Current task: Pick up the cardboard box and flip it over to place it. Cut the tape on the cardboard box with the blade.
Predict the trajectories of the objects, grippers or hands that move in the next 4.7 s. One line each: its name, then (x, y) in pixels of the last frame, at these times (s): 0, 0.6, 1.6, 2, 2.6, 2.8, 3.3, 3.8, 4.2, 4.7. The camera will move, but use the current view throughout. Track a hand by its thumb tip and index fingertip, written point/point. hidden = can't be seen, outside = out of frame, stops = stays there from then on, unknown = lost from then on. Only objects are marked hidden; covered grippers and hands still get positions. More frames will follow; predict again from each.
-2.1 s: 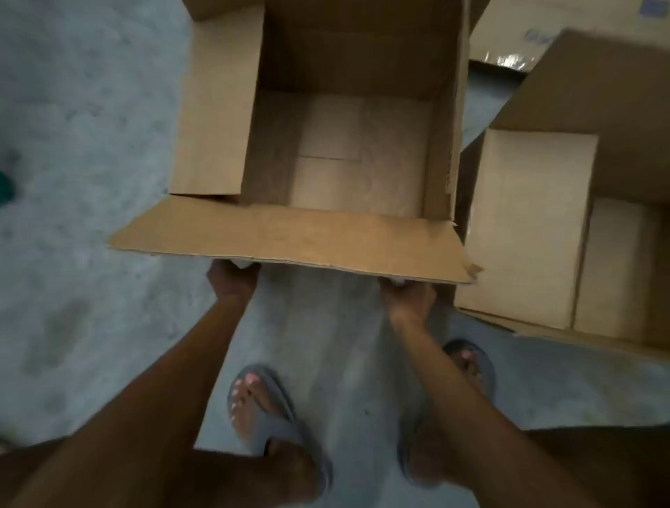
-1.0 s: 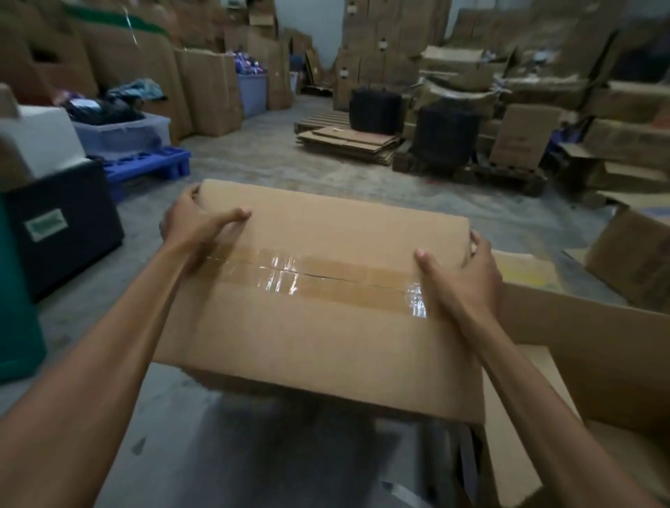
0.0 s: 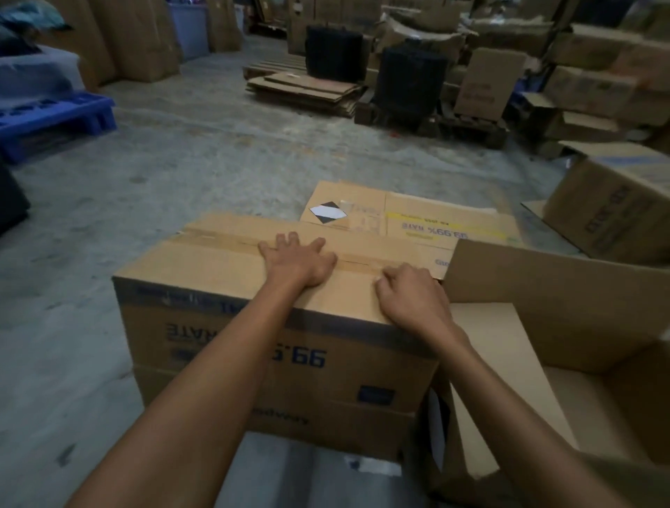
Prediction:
brown cardboard box with blue print: (283, 325) (284, 326) (292, 347) (291, 354) (286, 355) (285, 347) (278, 356) (252, 359) (253, 359) (263, 361)
small metal cutter blade: (375, 466) (351, 475) (322, 209) (269, 240) (254, 257) (246, 243) (150, 267) (80, 329) (89, 336) (99, 330)
left hand: (332, 253)/(320, 237) (336, 260)/(313, 253) (321, 272)/(306, 269) (249, 283)/(215, 277) (227, 309)/(198, 301) (179, 328)/(142, 344) (151, 347)/(132, 344) (121, 346)/(105, 368) (122, 351)/(107, 368) (99, 367)/(106, 371)
right hand: (380, 274)/(381, 285) (359, 500)/(359, 471) (334, 203)/(346, 203) (275, 238)/(286, 241) (254, 255)/(263, 257) (254, 240)/(261, 243) (158, 259)/(157, 261) (78, 318)/(78, 319) (90, 322)/(84, 331) (100, 319)/(97, 330)

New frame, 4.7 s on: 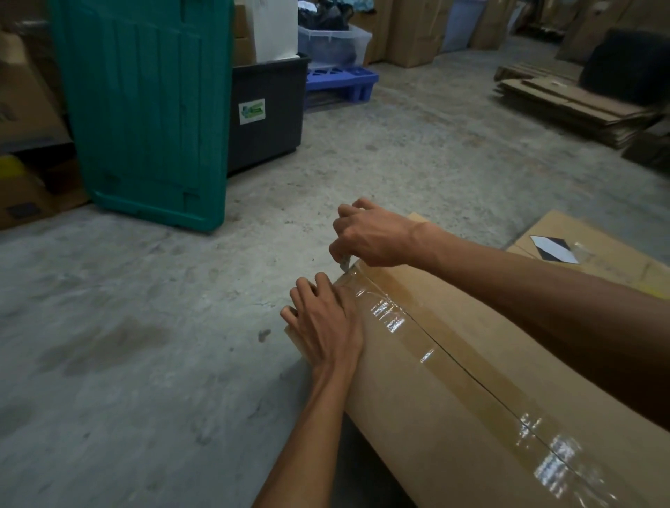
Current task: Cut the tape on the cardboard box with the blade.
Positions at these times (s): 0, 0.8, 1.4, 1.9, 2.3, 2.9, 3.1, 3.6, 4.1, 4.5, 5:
brown cardboard box with blue print: (466, 377) (459, 375) (454, 375) (456, 375) (461, 379) (464, 374) (466, 382) (456, 364) (402, 344) stops
small metal cutter blade: (345, 262) (348, 251) (355, 241) (344, 256) (343, 263) (351, 241) (354, 246) hidden hidden hidden hidden
left hand: (330, 291)/(331, 296) (321, 291)/(322, 302) (317, 293)/(317, 304) (318, 293)/(317, 304) (316, 299)/(322, 300) (330, 288)/(325, 298) (335, 278)/(331, 293) (329, 256)/(327, 271) (315, 233)/(315, 240) (416, 291)/(408, 263) (426, 301)/(415, 273)
right hand: (345, 252)/(338, 260) (348, 243)/(337, 250) (354, 241)/(349, 247) (346, 254)/(338, 264) (346, 255)/(332, 271) (351, 241)/(341, 241) (346, 246)/(345, 238) (361, 241)/(359, 246) (450, 323)/(440, 322) (472, 342)/(461, 337) (591, 432)/(549, 396)

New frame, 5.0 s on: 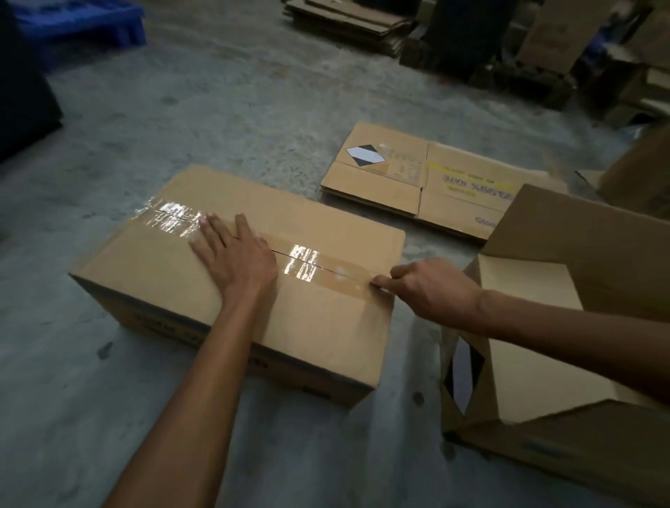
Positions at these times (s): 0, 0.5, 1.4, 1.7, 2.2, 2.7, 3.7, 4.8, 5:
brown cardboard box with blue print: (251, 281) (275, 280) stops
small metal cutter blade: hidden hidden (402, 293) (403, 293) hidden hidden (412, 313) (405, 301) (405, 293)
left hand: (256, 237)/(238, 216) (393, 311)/(340, 258) (397, 315)/(339, 262) (398, 315)/(339, 263) (397, 320)/(335, 266) (396, 317)/(334, 266) (396, 321)/(347, 280) (395, 320)/(352, 273) (394, 321)/(352, 274)
right hand: (396, 280)/(368, 269) (409, 288)/(375, 271) (431, 306)/(405, 280) (429, 307)/(403, 281) (409, 295)/(382, 273) (420, 290)/(385, 271) (424, 310)/(407, 301) (414, 300)/(406, 292) (414, 292)/(409, 284)

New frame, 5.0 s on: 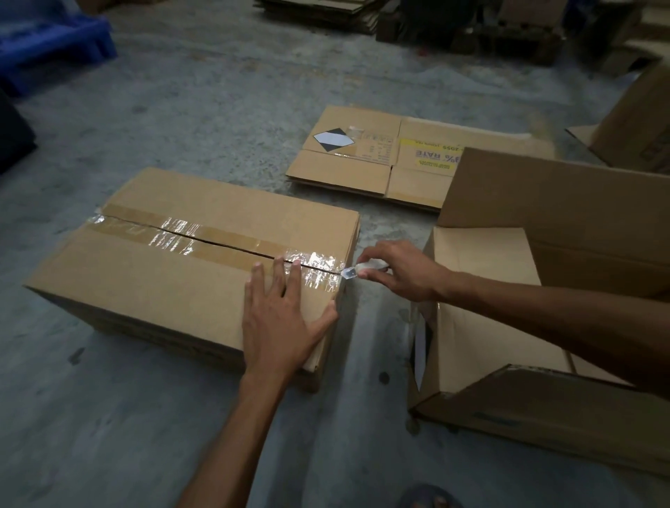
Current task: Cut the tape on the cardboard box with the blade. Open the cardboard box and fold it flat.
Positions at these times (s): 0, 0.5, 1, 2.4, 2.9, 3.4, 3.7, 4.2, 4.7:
brown cardboard box with blue print: (204, 267) (205, 267) (207, 266) (201, 264) (200, 266) (199, 255) (208, 236) (210, 238) (227, 245)
small metal cutter blade: (353, 272) (375, 249) (358, 262) (354, 257) (351, 253) (369, 281) (342, 293) (319, 381) (338, 390)
left hand: (331, 301)/(293, 259) (334, 295)/(292, 255) (332, 274)/(301, 256) (310, 274)/(299, 255) (308, 274)/(300, 247) (310, 260)/(304, 232) (305, 225)/(310, 211) (302, 238)/(307, 213) (140, 236)/(109, 224)
right hand: (359, 271)/(359, 264) (384, 243)/(378, 264) (370, 260)/(356, 271) (362, 260)/(356, 265) (361, 244)/(358, 260) (380, 276)/(381, 288) (368, 306)/(365, 306) (330, 377)/(344, 367) (330, 249)/(346, 258)

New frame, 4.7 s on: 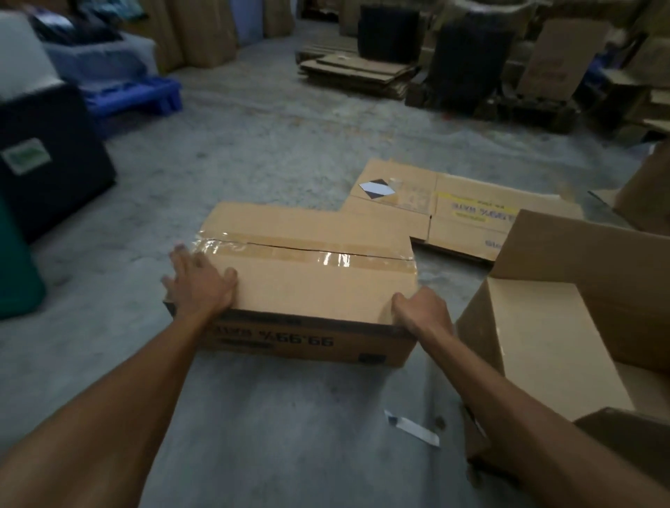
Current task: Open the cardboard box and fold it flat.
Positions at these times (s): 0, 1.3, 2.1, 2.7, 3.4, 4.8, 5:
brown cardboard box with blue print: (304, 283) (306, 309) (313, 251) (325, 215) (319, 189) (326, 262) (325, 277)
left hand: (229, 270)/(202, 257) (240, 303)/(204, 286) (199, 216)/(198, 232) (202, 205)/(199, 207) (169, 177)/(176, 190) (203, 235)/(201, 238) (186, 239)/(192, 235)
right hand: (398, 292)/(410, 302) (356, 337)/(378, 324) (420, 232)/(412, 236) (447, 205)/(431, 200) (454, 129)/(442, 108) (459, 214)/(446, 192) (443, 222)/(453, 221)

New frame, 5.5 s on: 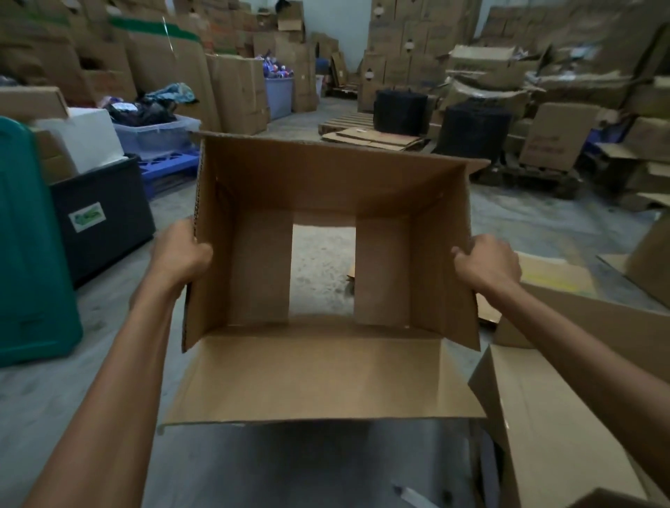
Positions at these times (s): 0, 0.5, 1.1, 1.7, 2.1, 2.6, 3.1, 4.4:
brown cardboard box with blue print: (327, 283) (331, 267) (324, 263) (300, 344) (299, 369) (306, 360) (301, 364) (317, 238)
left hand: (205, 244)/(208, 236) (210, 239)/(221, 216) (166, 197)/(171, 201) (157, 369)/(191, 352) (203, 344)/(184, 337) (283, 375)/(283, 350) (282, 376)/(283, 348) (218, 238)/(251, 217)
right hand: (454, 246)/(466, 258) (480, 211)/(484, 231) (445, 248)/(439, 232) (411, 389)/(395, 373) (343, 371)/(359, 350) (323, 375)/(341, 350) (314, 383)/(337, 352) (364, 245)/(350, 245)

